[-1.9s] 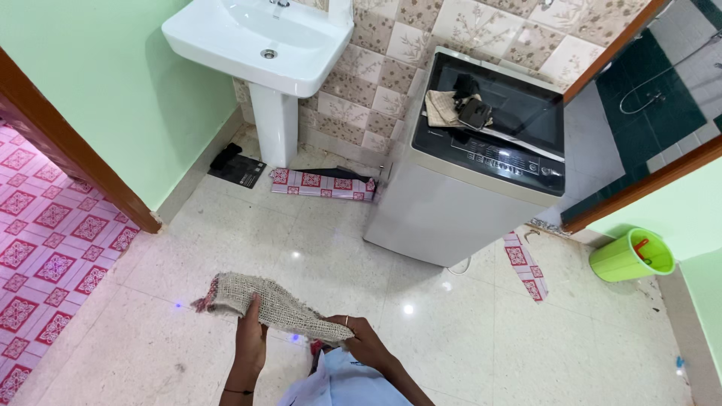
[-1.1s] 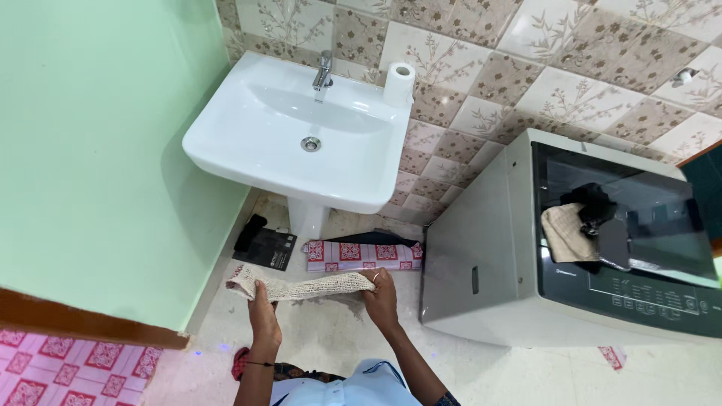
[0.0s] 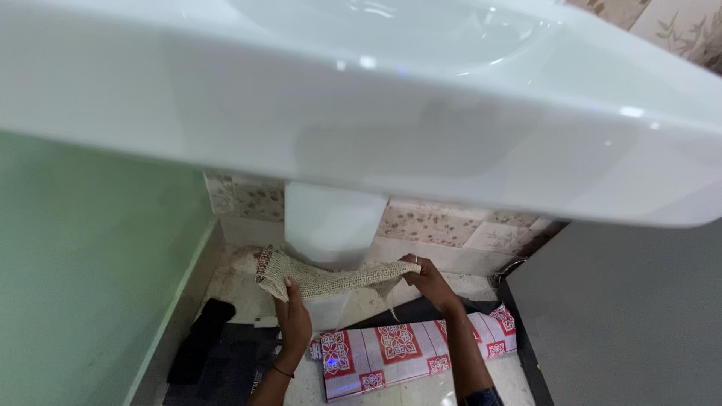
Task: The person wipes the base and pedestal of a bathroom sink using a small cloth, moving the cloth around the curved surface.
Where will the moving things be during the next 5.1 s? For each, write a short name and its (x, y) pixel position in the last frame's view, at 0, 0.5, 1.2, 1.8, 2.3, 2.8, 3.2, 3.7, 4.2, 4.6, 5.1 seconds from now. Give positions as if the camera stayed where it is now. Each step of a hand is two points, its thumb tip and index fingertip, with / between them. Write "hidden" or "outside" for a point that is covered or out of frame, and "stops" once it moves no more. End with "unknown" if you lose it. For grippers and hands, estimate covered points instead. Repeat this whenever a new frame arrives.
beige woven cloth with red fringe: (335, 281) (314, 204) (303, 171) (297, 175) (286, 126) (281, 157) (284, 180) (285, 136) (285, 141) (286, 158) (274, 167)
left hand: (291, 284)/(298, 296) (255, 188)/(274, 203) (297, 175)/(244, 153) (290, 177)/(264, 158) (288, 128)/(280, 113) (278, 163)/(263, 145) (286, 187)/(276, 169) (282, 139)/(267, 121) (282, 149)/(282, 134) (281, 165)/(282, 152) (271, 164)/(260, 153)
right hand: (404, 276)/(399, 269) (380, 210)/(378, 194) (311, 190)/(313, 184) (306, 172)/(311, 168) (292, 125)/(299, 109) (285, 164)/(299, 151) (289, 182)/(292, 182) (311, 134)/(316, 133) (310, 124)/(307, 122) (308, 145)/(303, 141) (294, 167)/(295, 169)

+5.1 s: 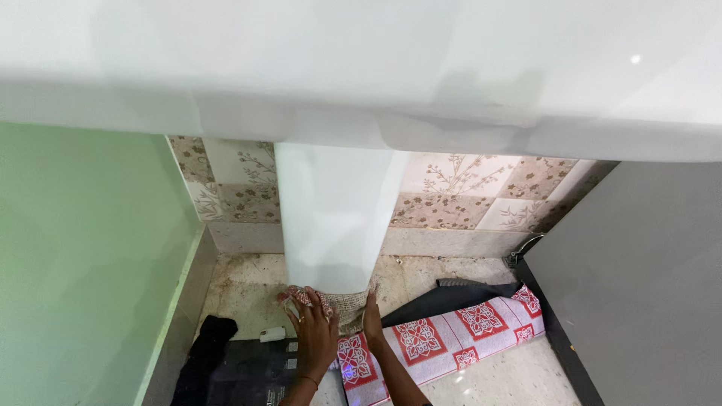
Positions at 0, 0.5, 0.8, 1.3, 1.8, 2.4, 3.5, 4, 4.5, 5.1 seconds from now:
beige woven cloth with red fringe: (338, 306) (345, 233) (341, 239) (332, 283) (328, 307) (336, 269) (348, 245) (335, 274) (328, 305) (332, 223)
left hand: (339, 311)/(308, 289) (296, 222)/(248, 199) (312, 227)/(265, 196) (303, 275)/(279, 256) (302, 302)/(281, 284) (288, 222)/(256, 208) (333, 236)/(274, 195) (325, 262)/(280, 242) (306, 296)/(282, 287) (273, 182)/(274, 175)
right hand: (375, 290)/(367, 287) (402, 224)/(426, 195) (372, 241)/(370, 238) (356, 284)/(355, 286) (343, 303)/(348, 313) (366, 251)/(404, 211) (394, 224)/(410, 205) (351, 262)/(391, 240) (344, 294)/(372, 278) (349, 239)/(380, 206)

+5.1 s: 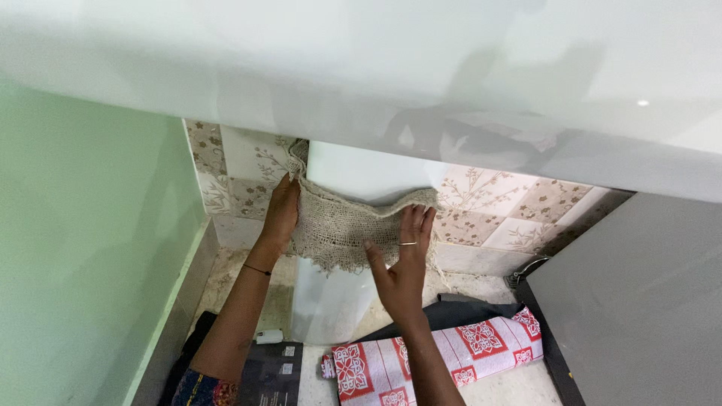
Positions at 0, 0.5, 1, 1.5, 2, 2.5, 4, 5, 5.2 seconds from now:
beige woven cloth with red fringe: (352, 229) (337, 262) (330, 293) (367, 227) (352, 262) (345, 287) (365, 250) stops
left hand: (294, 183)/(294, 176) (298, 222)/(297, 217) (299, 300)/(284, 283) (345, 216)/(295, 177) (338, 258)/(293, 230) (331, 281)/(293, 258) (279, 253)/(288, 235) (332, 233)/(296, 205) (358, 242)/(296, 212)
right hand: (373, 246)/(406, 216) (325, 282)/(340, 258) (332, 305)/(340, 299) (406, 213)/(434, 195) (388, 255)/(408, 239) (374, 279)/(389, 259) (456, 255)/(459, 261) (410, 237)/(428, 211) (373, 245)/(421, 216)

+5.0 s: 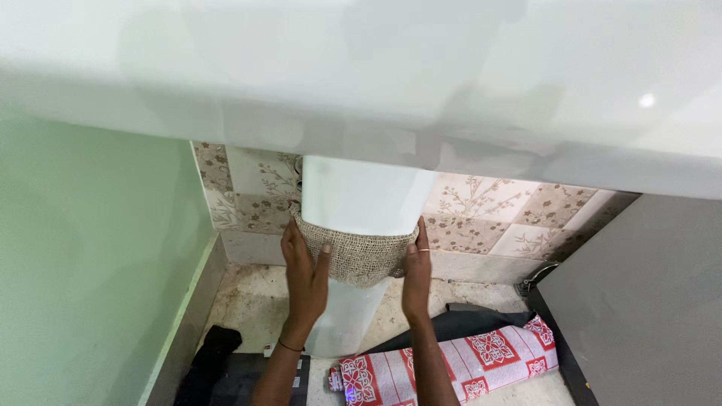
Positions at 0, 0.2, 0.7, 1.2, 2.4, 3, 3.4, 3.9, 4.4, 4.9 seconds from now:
beige woven cloth with red fringe: (358, 255) (357, 257) (352, 275) (345, 297) (337, 328) (352, 286) (360, 243) (376, 207) (374, 226) (364, 260)
left hand: (325, 245)/(291, 218) (352, 253)/(290, 225) (350, 272)/(293, 248) (345, 299)/(300, 280) (329, 336)/(300, 316) (351, 289)/(298, 267) (366, 246)/(296, 214) (385, 213)/(371, 170) (380, 261)/(373, 223) (373, 289)/(362, 258)
right hand: (405, 247)/(423, 220) (368, 256)/(416, 225) (356, 276)/(402, 249) (353, 302)/(388, 276) (357, 325)/(369, 307) (382, 288)/(404, 252) (395, 258)/(431, 207) (387, 218)/(400, 175) (382, 260)/(379, 233) (372, 287)/(368, 265)

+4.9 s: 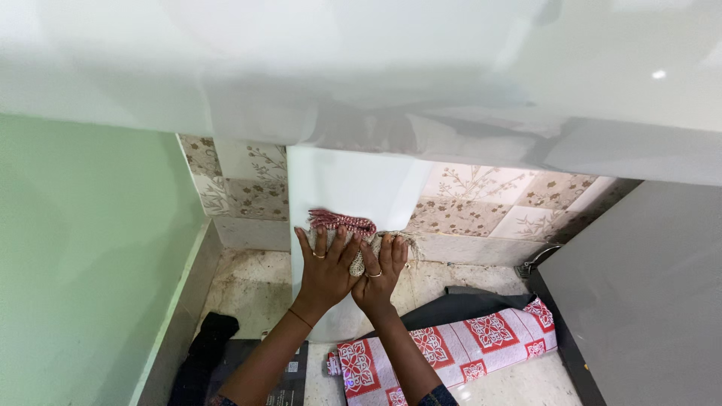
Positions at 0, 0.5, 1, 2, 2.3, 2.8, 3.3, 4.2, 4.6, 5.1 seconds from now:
beige woven cloth with red fringe: (360, 237) (353, 257) (347, 276) (368, 186) (360, 217) (336, 267) (331, 222) (355, 269) (338, 265) (359, 245)
left hand: (369, 266)/(358, 234) (359, 285)/(352, 255) (353, 302)/(346, 273) (368, 226)/(365, 179) (358, 253)/(358, 216) (338, 297)/(330, 266) (332, 250)/(312, 219) (351, 295)/(359, 270) (342, 296)/(335, 266) (359, 275)/(364, 249)
right hand: (369, 264)/(364, 241) (359, 285)/(357, 261) (356, 297)/(351, 278) (377, 221)/(371, 184) (364, 245)/(365, 219) (345, 288)/(335, 271) (337, 251)/(320, 226) (359, 288)/(366, 267) (344, 291)/(339, 269) (361, 267)/(368, 250)

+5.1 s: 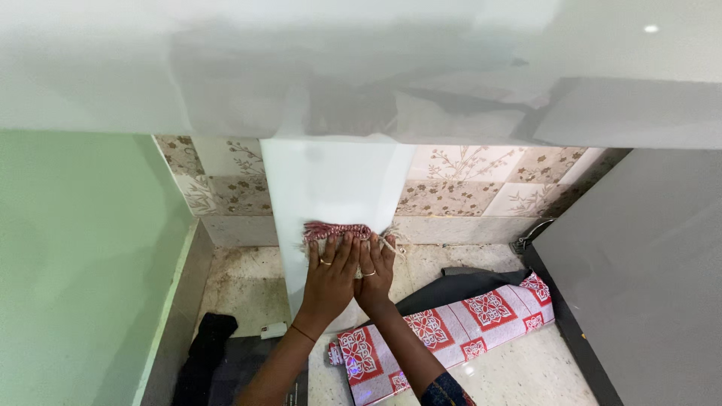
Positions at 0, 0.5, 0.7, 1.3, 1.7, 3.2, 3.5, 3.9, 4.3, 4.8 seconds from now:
beige woven cloth with red fringe: (352, 236) (328, 276) (315, 262) (339, 249) (325, 280) (342, 231) (338, 254) (335, 292) (336, 289) (350, 234)
left hand: (354, 267)/(357, 240) (330, 299)/(317, 272) (322, 284)/(300, 257) (347, 280)/(338, 252) (330, 305)/(321, 279) (336, 233)/(270, 203) (330, 254)/(274, 232) (324, 292)/(278, 273) (330, 285)/(281, 274) (366, 246)/(317, 216)
right hand: (355, 258)/(362, 241) (329, 299)/(320, 279) (319, 280)/(302, 264) (349, 271)/(345, 256) (335, 300)/(326, 285) (393, 221)/(417, 180) (381, 239)/(401, 211) (362, 282)/(385, 245) (365, 280)/(381, 242) (405, 184)/(413, 154)

